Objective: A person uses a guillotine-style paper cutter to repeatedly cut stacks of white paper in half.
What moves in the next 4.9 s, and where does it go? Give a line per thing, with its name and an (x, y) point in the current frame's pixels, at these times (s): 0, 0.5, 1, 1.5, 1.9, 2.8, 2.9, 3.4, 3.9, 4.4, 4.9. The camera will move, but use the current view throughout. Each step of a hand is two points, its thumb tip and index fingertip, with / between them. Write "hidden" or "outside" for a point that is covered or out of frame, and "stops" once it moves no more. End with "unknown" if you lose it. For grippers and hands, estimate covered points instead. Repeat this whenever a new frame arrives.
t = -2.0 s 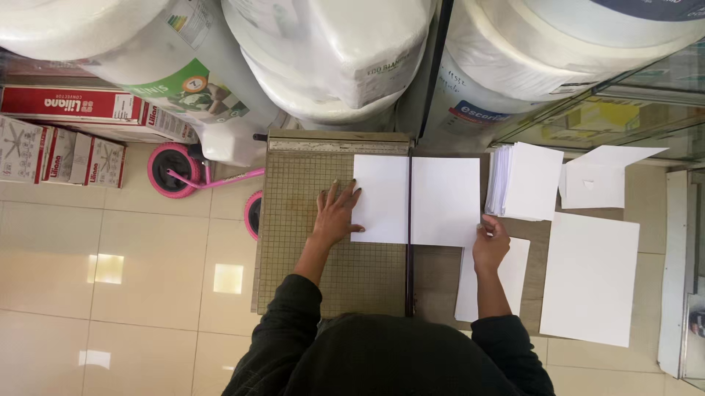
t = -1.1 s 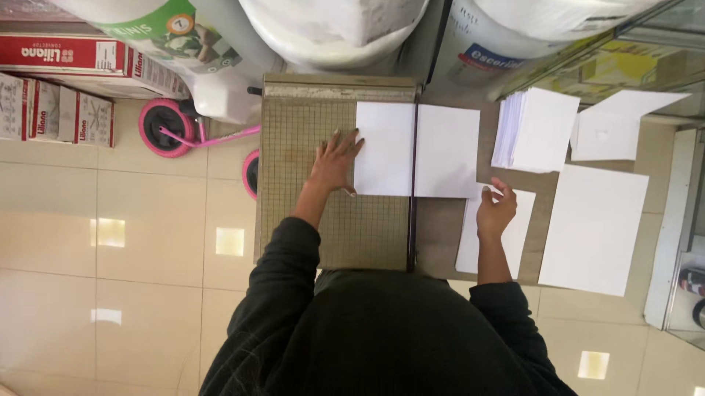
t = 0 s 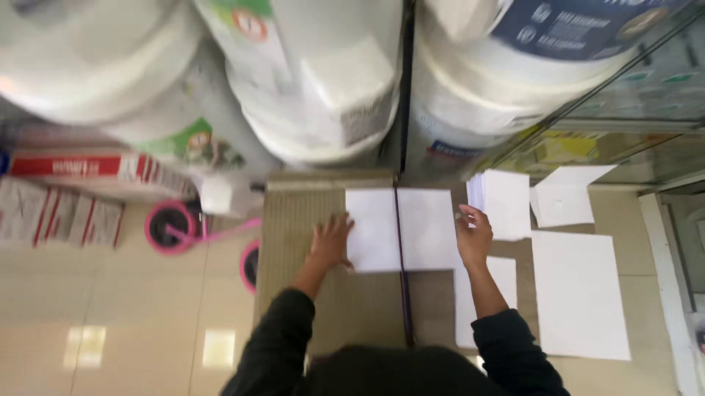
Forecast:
black paper cutter blade arm: (405, 88) (405, 88) (387, 116) (413, 311) (403, 299) (411, 196) (405, 123) (398, 155) stops
white paper sheet: (399, 230) (396, 236) (397, 234) (373, 240) (372, 242) (367, 242) (368, 240) (371, 239) (442, 285) (479, 310) (481, 310)
left hand: (351, 268)/(353, 222) (350, 274)/(352, 223) (351, 275)/(351, 226) (351, 277)/(350, 230) (352, 282)/(349, 233) (348, 281)/(347, 231) (347, 280)/(348, 230) (353, 282)/(349, 231) (393, 296)/(397, 267) (424, 279)/(434, 249) (420, 261)/(420, 261)
right hand: (459, 219)/(461, 206) (394, 34)/outside (403, 25)/outside outside outside (365, 203)/(392, 166) (381, 122)/(392, 113) (408, 239)/(424, 230) (459, 322)/(466, 319) (501, 346)/(508, 356) (502, 346)/(521, 359)

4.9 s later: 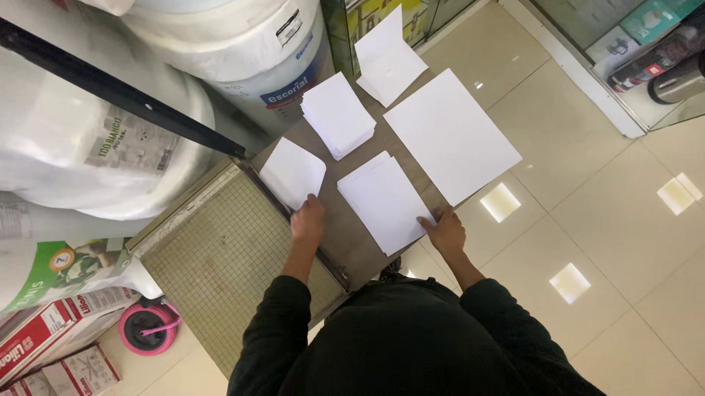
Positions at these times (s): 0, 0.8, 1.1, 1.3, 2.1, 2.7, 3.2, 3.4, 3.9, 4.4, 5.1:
white paper half sheet: (292, 174) (393, 201) (393, 203) (396, 196) (389, 203) stops
left hand: (314, 203)/(313, 203) (415, 242)/(412, 240) (419, 244)/(416, 235) (443, 235)/(446, 206) (454, 232)/(453, 200) (450, 233)/(451, 202) stops
right hand: (417, 219)/(439, 216) (461, 209)/(461, 210) (504, 172)/(527, 164) (503, 167)/(525, 158) (513, 163)/(523, 158) (512, 167)/(516, 160) (508, 168)/(524, 161) (507, 169)/(522, 163) (507, 169)/(522, 164) (510, 171)/(521, 163) (512, 165)/(531, 161)

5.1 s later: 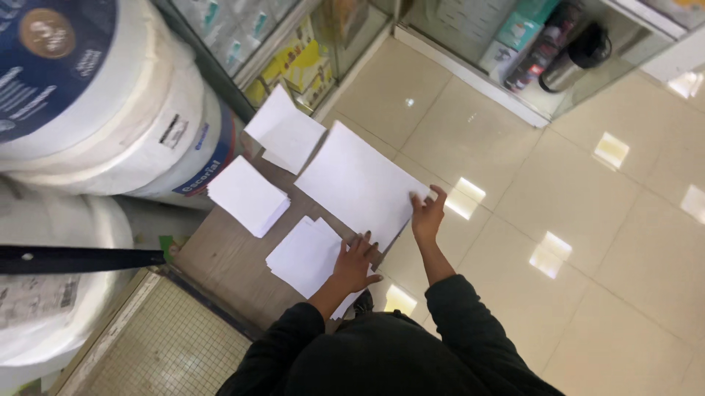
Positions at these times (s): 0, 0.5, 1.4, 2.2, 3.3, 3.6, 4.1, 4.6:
white paper sheet: (362, 185) (357, 193) (190, 335) (179, 336) (212, 287) (215, 286) (214, 285) (197, 296)
left hand: (382, 278)/(377, 245) (300, 249)/(271, 240) outside outside (188, 359)/(151, 337) (194, 356)/(157, 332) (195, 356)/(158, 333) (183, 357)/(146, 335)
right hand: (418, 194)/(433, 187) (408, 205)/(412, 200) (240, 297)/(240, 286) (232, 295)/(232, 281) (267, 255)/(268, 242) (271, 254)/(270, 240) (269, 251)/(268, 238) (230, 246)/(219, 236)

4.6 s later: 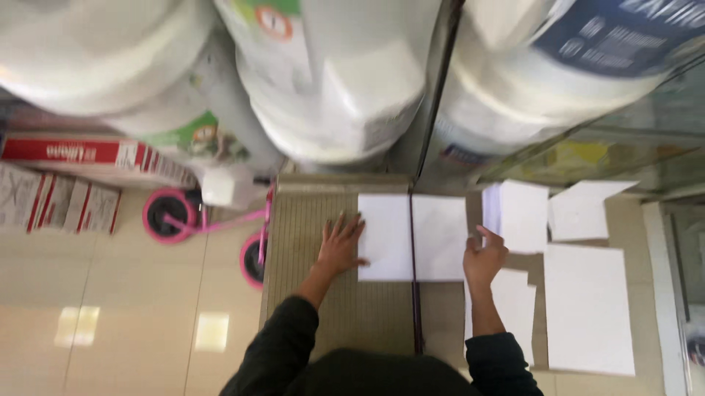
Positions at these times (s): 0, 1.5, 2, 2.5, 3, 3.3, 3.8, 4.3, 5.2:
black paper cutter blade arm: (437, 88) (443, 353) (429, 312) (459, 331) (452, 131) (441, 113) stops
white paper sheet: (412, 238) (388, 255) (393, 256) (395, 255) (388, 252) (391, 253) (437, 255) (456, 250) (508, 333)
thin pile of white half sheets: (502, 315) (502, 315) (502, 315) (502, 315) (502, 315) (502, 315) (502, 315) (502, 315) (492, 327)
left hand: (370, 264)/(366, 222) (371, 276)/(365, 233) (371, 277)/(366, 234) (379, 275)/(371, 232) (374, 271)/(368, 230) (378, 276)/(371, 233) (413, 280)/(407, 246) (458, 263)/(427, 246) (485, 308)/(458, 294)
right hand: (474, 240)/(479, 226) outside outside (463, 395)/(479, 395) (425, 95)/(502, 22) (448, 199)/(463, 180) (456, 274)/(466, 271) (465, 269)/(477, 269) (516, 354)/(527, 345)

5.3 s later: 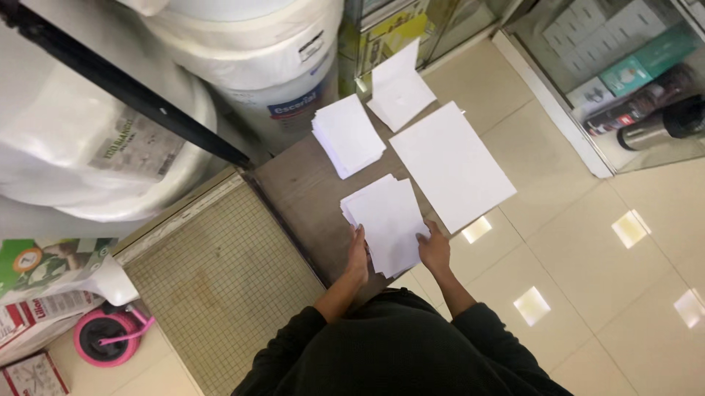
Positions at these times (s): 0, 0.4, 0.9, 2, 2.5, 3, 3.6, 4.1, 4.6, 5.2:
white paper sheet: (453, 167) (453, 167) (453, 167) (453, 167) (453, 167) (453, 167) (453, 167) (449, 164) (455, 156) (439, 178)
left hand: (361, 222)/(351, 225) (356, 222)/(349, 232) (364, 190)/(354, 184) (361, 227)/(364, 240) (354, 241)/(353, 245) (346, 241)/(352, 251) (422, 207)/(424, 207) (462, 199)/(435, 184) (474, 183)/(450, 185) (452, 199)/(451, 199)
right hand: (418, 234)/(424, 220) (402, 211)/(413, 204) (450, 239)/(448, 253) (397, 210)/(409, 206) (445, 248)/(431, 259) (449, 258)/(428, 256) (504, 208)/(504, 201) (485, 197)/(498, 176) (474, 207)/(475, 203) (480, 177)/(460, 190)

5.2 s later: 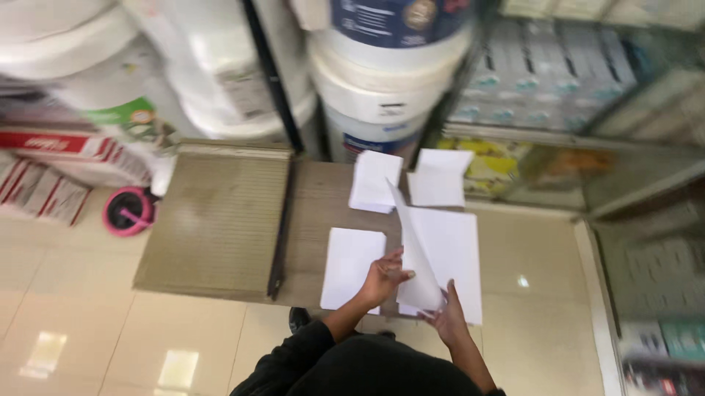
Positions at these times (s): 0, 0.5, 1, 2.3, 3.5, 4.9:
black paper cutter blade arm: (272, 75) (272, 75) (272, 75) (272, 75) (272, 75) (233, 35)
white paper sheet: (416, 251) (327, 200) (253, 216) (232, 210) (283, 193) (270, 187)
left hand: (413, 272)/(412, 271) (311, 247)/(312, 234) (210, 228)/(212, 198) (194, 211)/(185, 196) (237, 222)/(244, 191) (236, 214)/(243, 184)
right hand: (452, 280)/(435, 285) (367, 243)/(375, 234) (300, 221)/(316, 212) (291, 219)/(315, 216) (338, 214)/(350, 199) outside

